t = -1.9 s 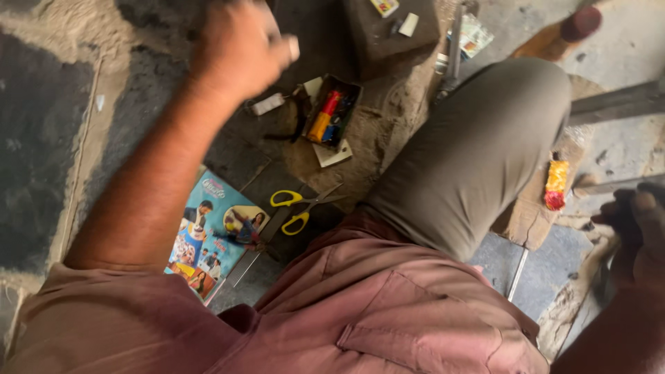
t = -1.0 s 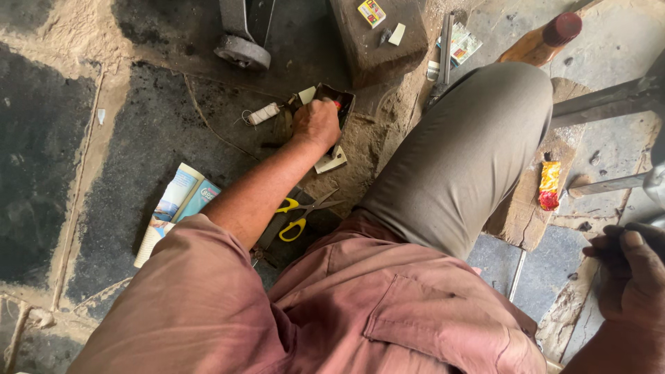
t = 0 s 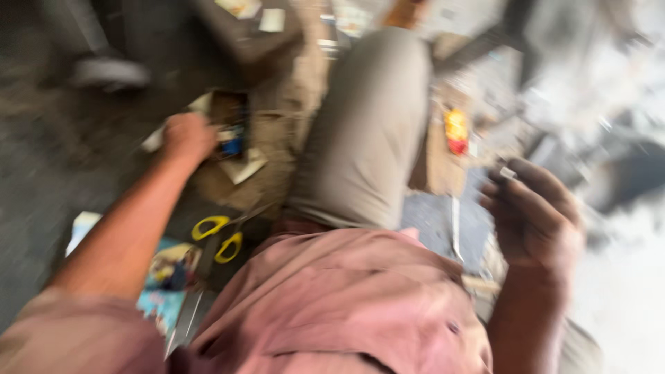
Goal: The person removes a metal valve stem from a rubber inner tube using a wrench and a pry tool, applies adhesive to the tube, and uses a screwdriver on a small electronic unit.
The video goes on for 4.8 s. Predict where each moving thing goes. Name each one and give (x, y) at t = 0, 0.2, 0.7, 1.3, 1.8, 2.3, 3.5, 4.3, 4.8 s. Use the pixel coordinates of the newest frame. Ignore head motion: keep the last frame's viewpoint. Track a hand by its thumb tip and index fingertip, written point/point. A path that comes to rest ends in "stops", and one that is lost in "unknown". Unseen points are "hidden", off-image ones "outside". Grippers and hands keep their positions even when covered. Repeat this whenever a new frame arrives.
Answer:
small open dark parts box: (228, 127) (241, 120) (420, 122) (473, 190) (486, 177) (485, 177) (480, 199) (469, 198) (482, 188)
smooth red and yellow glue tube: (196, 160) (184, 171) stops
small metal nut: (507, 172) (498, 181) (530, 203) (580, 238) hidden hidden (538, 241) (501, 217) (500, 238)
left hand: (216, 129)/(202, 132) (207, 116)/(193, 125) (327, 85)/(298, 86) (446, 170)/(429, 149) (465, 182)/(447, 155) (467, 182)/(444, 149) (464, 194)/(442, 158) (460, 189)/(439, 160) (465, 186)/(442, 153)
right hand: (521, 186)/(514, 166) (508, 195)/(504, 167) (508, 202)/(486, 185) (588, 223)/(589, 212) (458, 197)/(468, 189) (427, 217)/(450, 220) (570, 252)/(552, 241) (519, 234)/(524, 222) (497, 289)/(492, 254)

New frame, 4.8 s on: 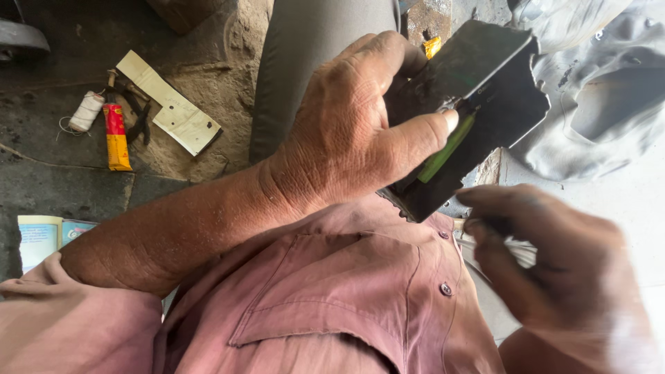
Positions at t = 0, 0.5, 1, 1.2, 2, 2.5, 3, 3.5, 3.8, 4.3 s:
small open dark parts box: (464, 116) (460, 117) (457, 112) (461, 108) (470, 104) (455, 103) (90, 35) (189, 105) (190, 101) hidden
small metal nut: (487, 177) (487, 197) (486, 213) (498, 212) (497, 211) (496, 210) hidden hidden hidden hidden
gray rubber inner tube with metal valve stem: (566, 15) (566, 15) (566, 15) (566, 15) (566, 15) (566, 15) (566, 15) (566, 15) (566, 15) outside
left hand: (444, 116)/(414, 77) (436, 119)/(409, 76) (434, 116)/(408, 73) (434, 113)/(407, 71) (439, 114)/(405, 72) (431, 96)/(410, 62) outside (168, 93)/(159, 101) (184, 58)/(159, 48) outside
right hand: (482, 231)/(477, 193) (474, 218)/(458, 166) (492, 215)/(499, 143) (500, 217)/(512, 150) (452, 220)/(436, 174) (518, 235)/(509, 209) (560, 182)/(548, 181) (502, 154)/(499, 139) (566, 96)/(558, 90) (639, 22)/(639, 21)

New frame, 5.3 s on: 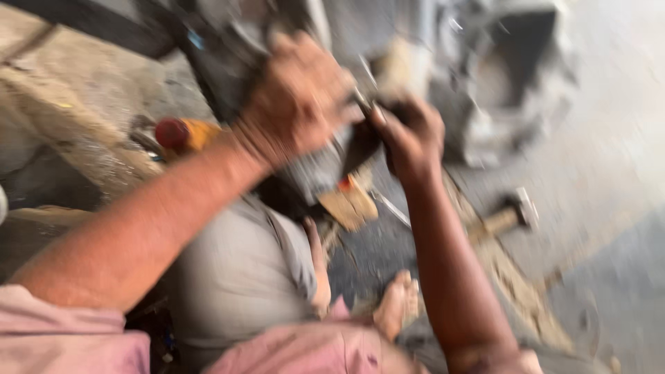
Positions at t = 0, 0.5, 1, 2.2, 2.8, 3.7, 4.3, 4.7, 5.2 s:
small metal nut: hidden hidden outside hidden (411, 104) (402, 92) (395, 95) (391, 97) (401, 86)
gray rubber inner tube with metal valve stem: (281, 93) hidden hidden (373, 70) (382, 74) (373, 72) stops
right hand: (379, 113)/(377, 104) (532, 304)/(532, 285) outside (420, 128)/(418, 117) (412, 110)/(417, 103) (402, 99)/(414, 98) (391, 94)/(408, 96) (392, 105)/(396, 97) (400, 91)/(415, 96)

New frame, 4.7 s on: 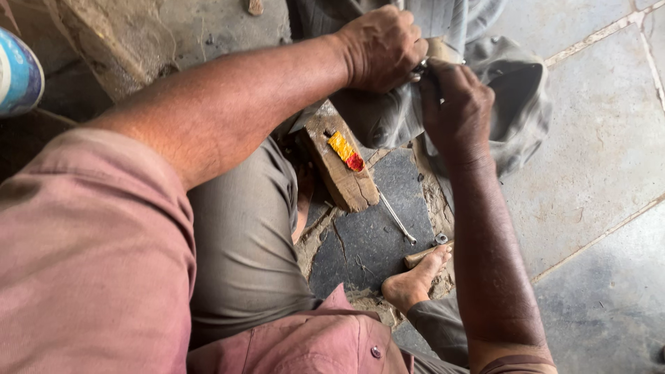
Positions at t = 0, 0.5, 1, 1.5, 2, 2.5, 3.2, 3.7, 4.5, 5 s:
left hand: (420, 69)/(401, 54) (417, 81)/(404, 50) (416, 78)/(404, 49) (416, 80)/(401, 50) (417, 76)/(398, 46) (417, 77)/(400, 48) (411, 74)/(396, 51) (402, 109)/(408, 55) (417, 79)/(401, 60) (417, 60)/(403, 65)
right hand: (422, 72)/(427, 64) (425, 66)/(437, 73) (422, 63)/(429, 59) (431, 67)/(433, 65) (439, 66)/(433, 59) (425, 69)/(428, 60) (418, 74)/(442, 67) (430, 56)/(438, 60) (427, 69)/(433, 58) (424, 88)/(436, 84)

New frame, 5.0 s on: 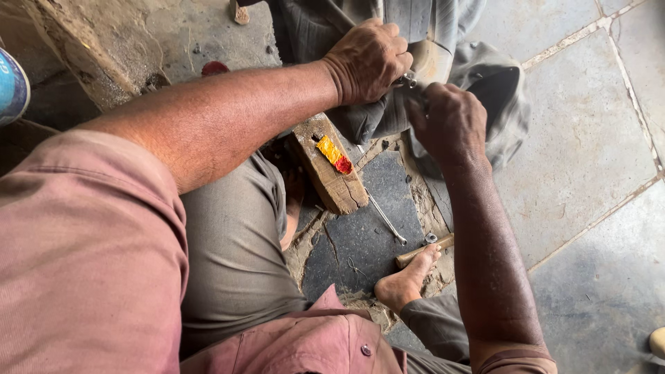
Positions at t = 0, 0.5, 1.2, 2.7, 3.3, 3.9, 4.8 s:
left hand: (402, 62)/(388, 66) (407, 73)/(385, 63) (402, 88)/(388, 65) (407, 72)/(384, 60) (408, 72)/(385, 51) (407, 62)/(394, 65) (404, 75)/(389, 63)
right hand: (409, 88)/(421, 84) (407, 90)/(419, 84) (409, 71)/(421, 82) (408, 70)/(420, 83) (410, 62)/(421, 75) (411, 74)/(424, 85) (406, 72)/(421, 85)

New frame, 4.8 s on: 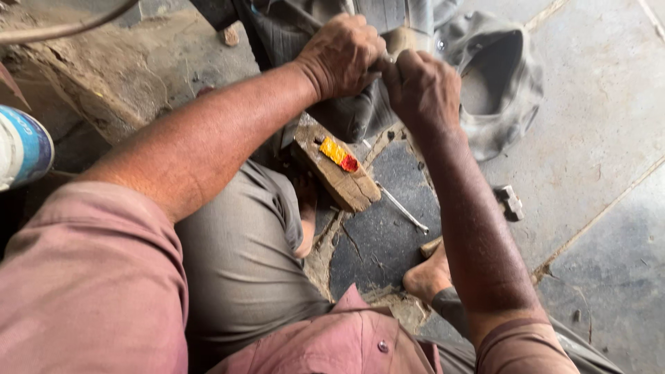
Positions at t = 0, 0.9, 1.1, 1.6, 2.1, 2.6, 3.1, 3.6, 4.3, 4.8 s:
left hand: (384, 66)/(367, 59) (383, 62)/(366, 59) (378, 56)/(366, 55) (378, 53)/(364, 52) (383, 56)/(363, 55) (378, 65)/(364, 59) (383, 64)/(363, 59) stops
right hand: (384, 63)/(401, 73) (378, 63)/(395, 66) (376, 62)/(392, 65) (376, 60)/(392, 63) (377, 63)/(393, 60) (386, 57)/(398, 57) (384, 54)/(396, 56) (384, 59)/(397, 53) (381, 68)/(391, 60) (387, 66)/(396, 52)

